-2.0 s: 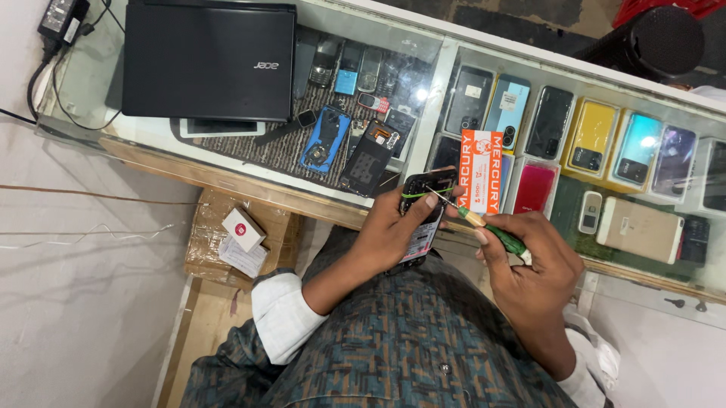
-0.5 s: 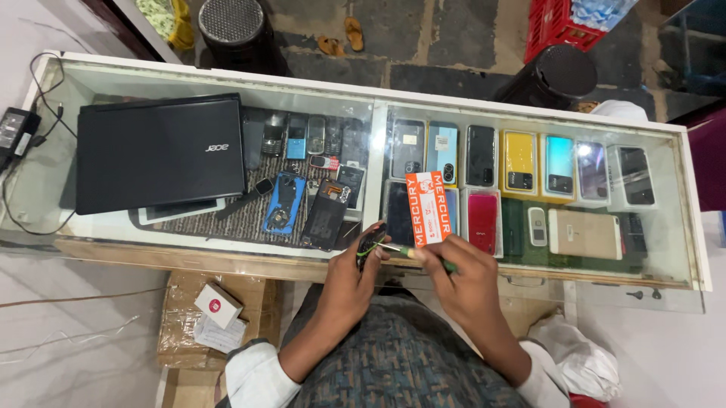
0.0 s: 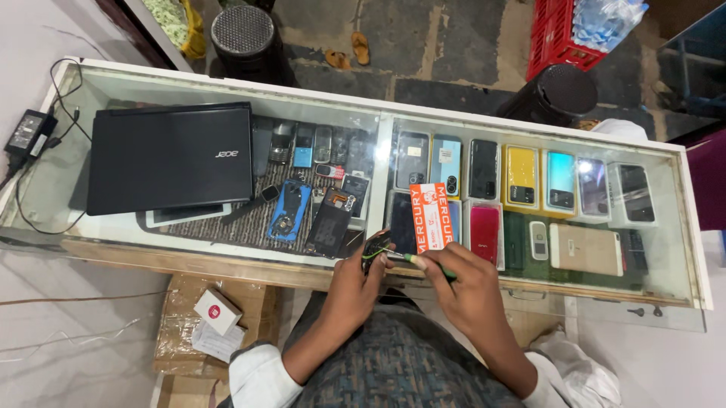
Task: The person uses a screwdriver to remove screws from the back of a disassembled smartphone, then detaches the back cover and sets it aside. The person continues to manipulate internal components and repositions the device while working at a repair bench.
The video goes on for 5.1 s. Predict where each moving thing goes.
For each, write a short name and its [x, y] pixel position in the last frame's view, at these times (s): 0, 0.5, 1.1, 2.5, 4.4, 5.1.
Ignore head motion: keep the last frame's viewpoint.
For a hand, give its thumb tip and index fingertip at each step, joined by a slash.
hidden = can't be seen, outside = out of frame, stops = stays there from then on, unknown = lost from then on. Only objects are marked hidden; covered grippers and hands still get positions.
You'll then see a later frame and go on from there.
disassembled smartphone: [375, 254] [379, 252] [379, 251] [370, 250] [344, 277] [336, 278]
green-handled screwdriver: [420, 263] [427, 258] [425, 259] [436, 255] hidden hidden
left hand: [382, 257]/[385, 233] [389, 260]/[389, 228] [386, 258]/[389, 227] [378, 259]/[382, 229] [348, 270]/[357, 237] [340, 269]/[346, 234]
right hand: [419, 265]/[423, 256] [429, 259]/[433, 252] [418, 266]/[425, 251] [445, 257]/[440, 227] unknown

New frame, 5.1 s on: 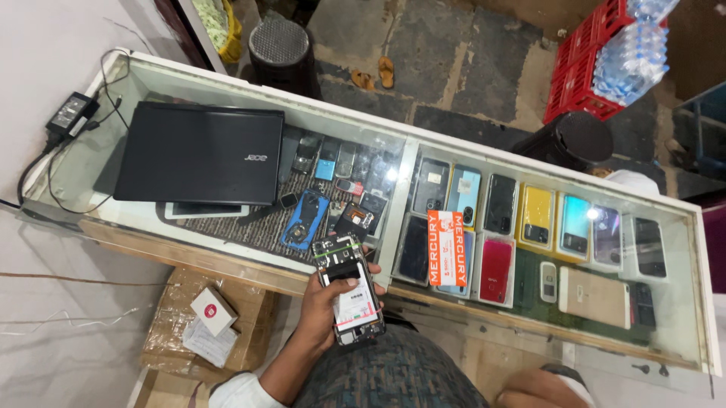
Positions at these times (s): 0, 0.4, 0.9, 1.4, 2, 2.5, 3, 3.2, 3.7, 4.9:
disassembled smartphone: [349, 291] [303, 282] [270, 289] [262, 285] [302, 284] [361, 298] [387, 308] [397, 307] [408, 311] [414, 312]
green-handled screwdriver: hidden [453, 276] [381, 261] [346, 255] [399, 245] [402, 280] [410, 283] [418, 282] [436, 268] [446, 278]
left hand: [355, 283]/[364, 249] [308, 278]/[318, 247] [271, 282]/[282, 253] [252, 273]/[281, 252] [276, 268]/[327, 260] [349, 294]/[386, 272] [385, 302]/[410, 293] [399, 300]/[417, 300] [412, 301]/[444, 290] [419, 307]/[444, 296]
right hand: [454, 398]/[439, 394] [437, 273]/[439, 265] [370, 259]/[375, 254] [339, 253]/[340, 246] [385, 239]/[390, 238] [389, 276]/[394, 270] [397, 282]/[397, 269] [412, 285]/[407, 270] [423, 279]/[426, 269] [428, 282]/[427, 266]

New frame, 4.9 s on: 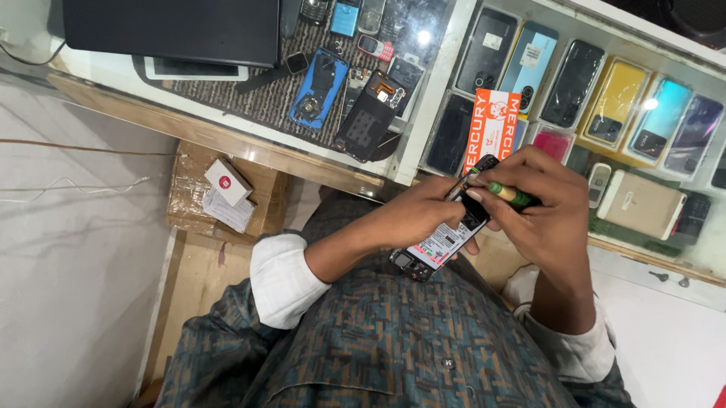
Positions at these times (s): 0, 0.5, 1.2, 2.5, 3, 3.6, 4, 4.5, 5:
disassembled smartphone: [449, 221] [450, 223] [447, 223] [443, 183] [439, 180] [444, 172] [477, 159] [502, 155] [517, 164]
green-handled screwdriver: [501, 190] [488, 195] [504, 189] [491, 218] [481, 206] [483, 196] [510, 188] [531, 177] [547, 183]
left hand: [457, 218]/[489, 206] [456, 221]/[479, 217] [458, 218]/[489, 212] [454, 184]/[456, 179] [445, 182]/[443, 173] [454, 172]/[447, 176] [486, 161]/[481, 167] [515, 155]/[505, 166] [530, 164]/[520, 177]
right hand: [475, 192]/[480, 173] [485, 202]/[477, 184] [484, 190]/[489, 175] [488, 231]/[501, 213] [489, 207]/[499, 209] [488, 203]/[502, 198] [518, 191]/[529, 188] [547, 183]/[558, 177] [564, 189]/[573, 182]

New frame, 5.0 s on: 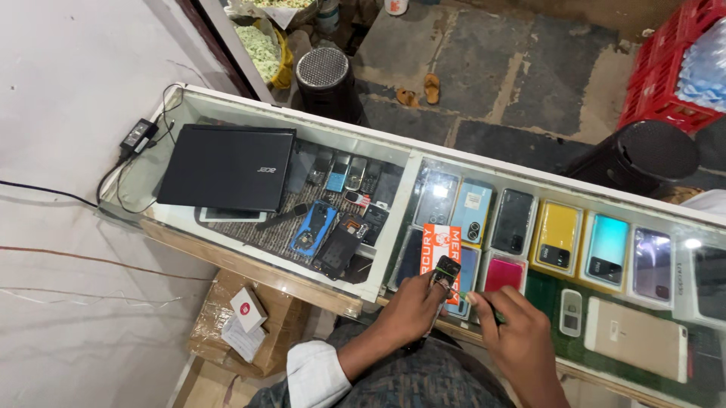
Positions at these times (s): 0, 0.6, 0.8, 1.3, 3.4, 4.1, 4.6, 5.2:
disassembled smartphone: [439, 282] [471, 295] [479, 300] [430, 290] [333, 318] [345, 322] [363, 310] [372, 320]
green-handled screwdriver: [476, 301] [508, 323] [514, 325] [516, 297] [494, 300] stops
left hand: [445, 281]/[446, 295] [476, 296]/[476, 303] [483, 301]/[480, 312] [433, 263]/[453, 270] [321, 286]/[360, 293] [331, 286]/[375, 298] [334, 273]/[388, 271] [352, 299]/[381, 285]
right hand: [469, 301]/[478, 295] [502, 330]/[516, 314] [517, 324]/[521, 314] [515, 297]/[524, 274] unknown

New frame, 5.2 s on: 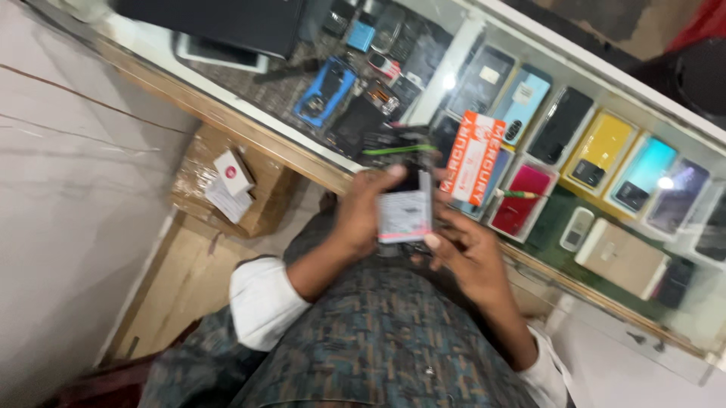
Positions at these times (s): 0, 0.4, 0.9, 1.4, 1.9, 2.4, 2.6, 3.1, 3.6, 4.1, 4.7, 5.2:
disassembled smartphone: [403, 195] [294, 197] [258, 154] [215, 110] [263, 110] [360, 153] [414, 182] [471, 219] [475, 201] [457, 182] [466, 176] [472, 192]
black phone back cover: [363, 118] [363, 118] [363, 120] [372, 124] [440, 140] [539, 207] [578, 215] [676, 196] [603, 242] [584, 261] stops
left hand: [393, 167]/[424, 158] [277, 178]/[303, 154] [235, 132]/[271, 116] [196, 82]/[238, 76] [252, 81]/[295, 82] [357, 122]/[395, 124] [411, 152]/[446, 151] [455, 183]/[500, 181] [477, 182]/[504, 169] [463, 157]/[494, 152] [483, 155]/[508, 141] [469, 179]/[515, 156]
right hand: [432, 238]/[429, 211] [419, 213]/[422, 200] [366, 146]/[382, 158] [382, 127]/[387, 127] [444, 140]/[449, 152] [547, 208]/[548, 197] [583, 222]/[583, 201] [699, 240]/[640, 199] [604, 253]/[600, 226] [582, 259]/[611, 258] [487, 225]/[475, 218] [493, 226]/[467, 212]

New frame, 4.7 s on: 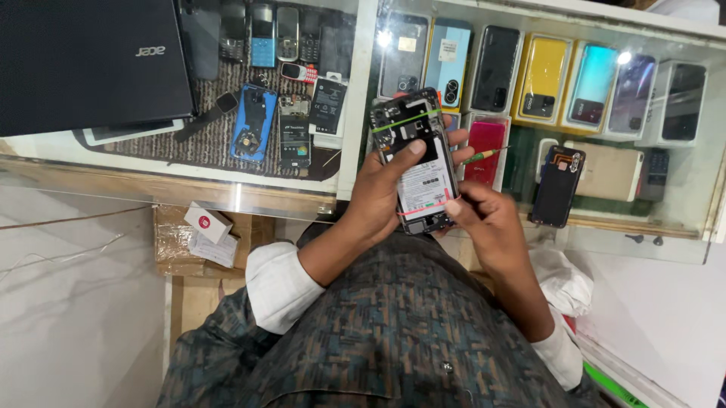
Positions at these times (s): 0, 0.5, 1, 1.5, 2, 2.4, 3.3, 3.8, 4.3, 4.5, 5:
disassembled smartphone: [415, 162] [427, 178] [452, 165] [448, 177] [446, 177] [454, 176] [449, 166] [453, 175] [446, 165] stops
left hand: [421, 143]/[442, 114] [414, 178]/[454, 128] [467, 185]/[454, 128] [473, 201]/[443, 135] [471, 204]/[438, 134] [479, 205]/[447, 128] [439, 155]/[436, 131] [432, 155]/[437, 142] [415, 147]/[427, 133] [415, 144]/[427, 131] [420, 144]/[431, 129]
right hand: [455, 200]/[442, 195] [460, 199]/[431, 194] [495, 188]/[485, 180] [482, 179]/[476, 173] [476, 186]/[472, 179] [483, 187]/[479, 183] [479, 175]/[475, 162] [477, 166]/[468, 156] [471, 179]/[463, 154] [469, 181]/[465, 154] [449, 180]/[451, 160]

